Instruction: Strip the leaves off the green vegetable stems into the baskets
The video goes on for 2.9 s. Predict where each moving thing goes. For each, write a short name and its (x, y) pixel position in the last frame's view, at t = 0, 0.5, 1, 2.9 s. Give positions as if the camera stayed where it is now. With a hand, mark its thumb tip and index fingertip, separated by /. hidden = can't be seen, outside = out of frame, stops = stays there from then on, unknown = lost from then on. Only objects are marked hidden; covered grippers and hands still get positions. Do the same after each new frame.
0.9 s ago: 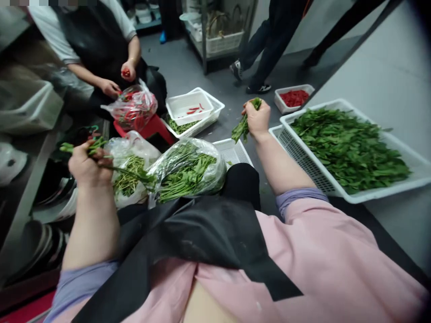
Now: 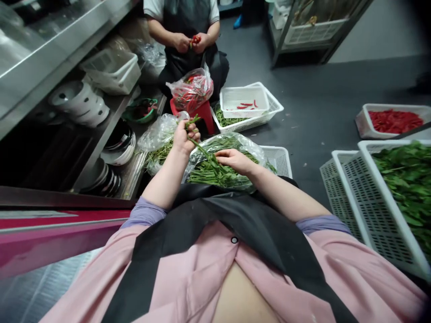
small bunch of green stems: (191, 133) (181, 136) (182, 138) (184, 134)
left hand: (189, 116)/(190, 121) (186, 128)/(187, 130) (187, 130)/(187, 132) (187, 127)/(186, 127)
right hand: (213, 160)/(210, 161) (212, 165)/(213, 164) (228, 144)/(232, 147) (186, 140)/(193, 143)

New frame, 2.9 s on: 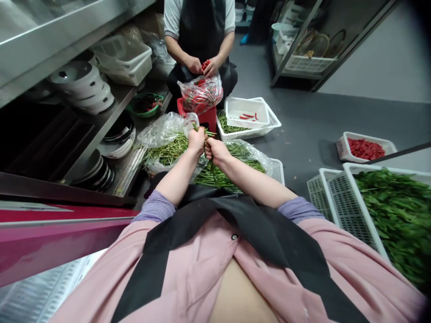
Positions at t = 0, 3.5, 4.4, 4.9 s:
left hand: (204, 128)/(203, 128) (210, 185)/(211, 180) (213, 183)/(213, 180) (215, 187)/(214, 178)

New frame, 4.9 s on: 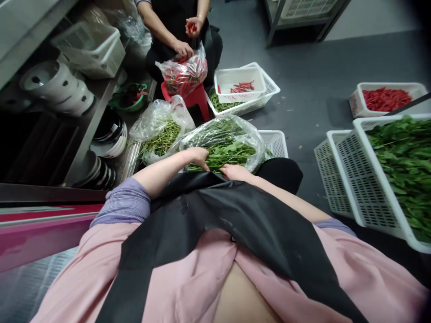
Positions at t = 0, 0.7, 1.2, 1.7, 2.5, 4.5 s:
large bunch of leafy green shoots: (219, 156) (233, 146) (211, 120) outside (206, 127) (196, 115)
left hand: (207, 168)/(206, 161) (217, 145)/(220, 140) (167, 92)/(152, 91) unknown
right hand: (222, 174)/(219, 172) (210, 168)/(206, 160) (211, 168)/(205, 163) (209, 168)/(204, 163) (216, 131)/(208, 135) unknown

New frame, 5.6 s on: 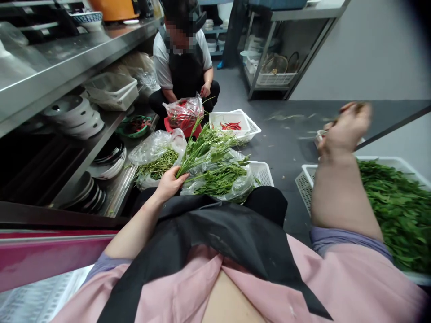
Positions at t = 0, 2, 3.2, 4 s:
large bunch of leafy green shoots: (200, 150) (208, 157) stops
right hand: (338, 108)/(300, 111) (216, 164)/(214, 166) (223, 136)/(220, 137) (289, 87)/(282, 88)

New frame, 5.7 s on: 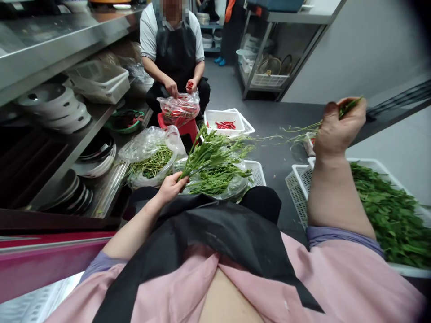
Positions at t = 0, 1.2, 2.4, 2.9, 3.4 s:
large bunch of leafy green shoots: (205, 153) (213, 159) (217, 165) (214, 164) (195, 157)
right hand: (329, 102)/(332, 107) (239, 163)/(239, 163) (243, 179)/(242, 176) (254, 154)/(255, 155) (424, 105)/(370, 110)

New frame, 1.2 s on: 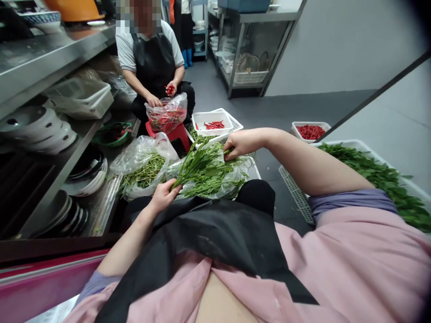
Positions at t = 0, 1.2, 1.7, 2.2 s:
large bunch of leafy green shoots: (201, 161) (206, 166) (203, 165) (184, 161)
right hand: (225, 162)/(226, 161) (231, 177)/(231, 173) (238, 151)/(240, 151) (378, 87)/(336, 96)

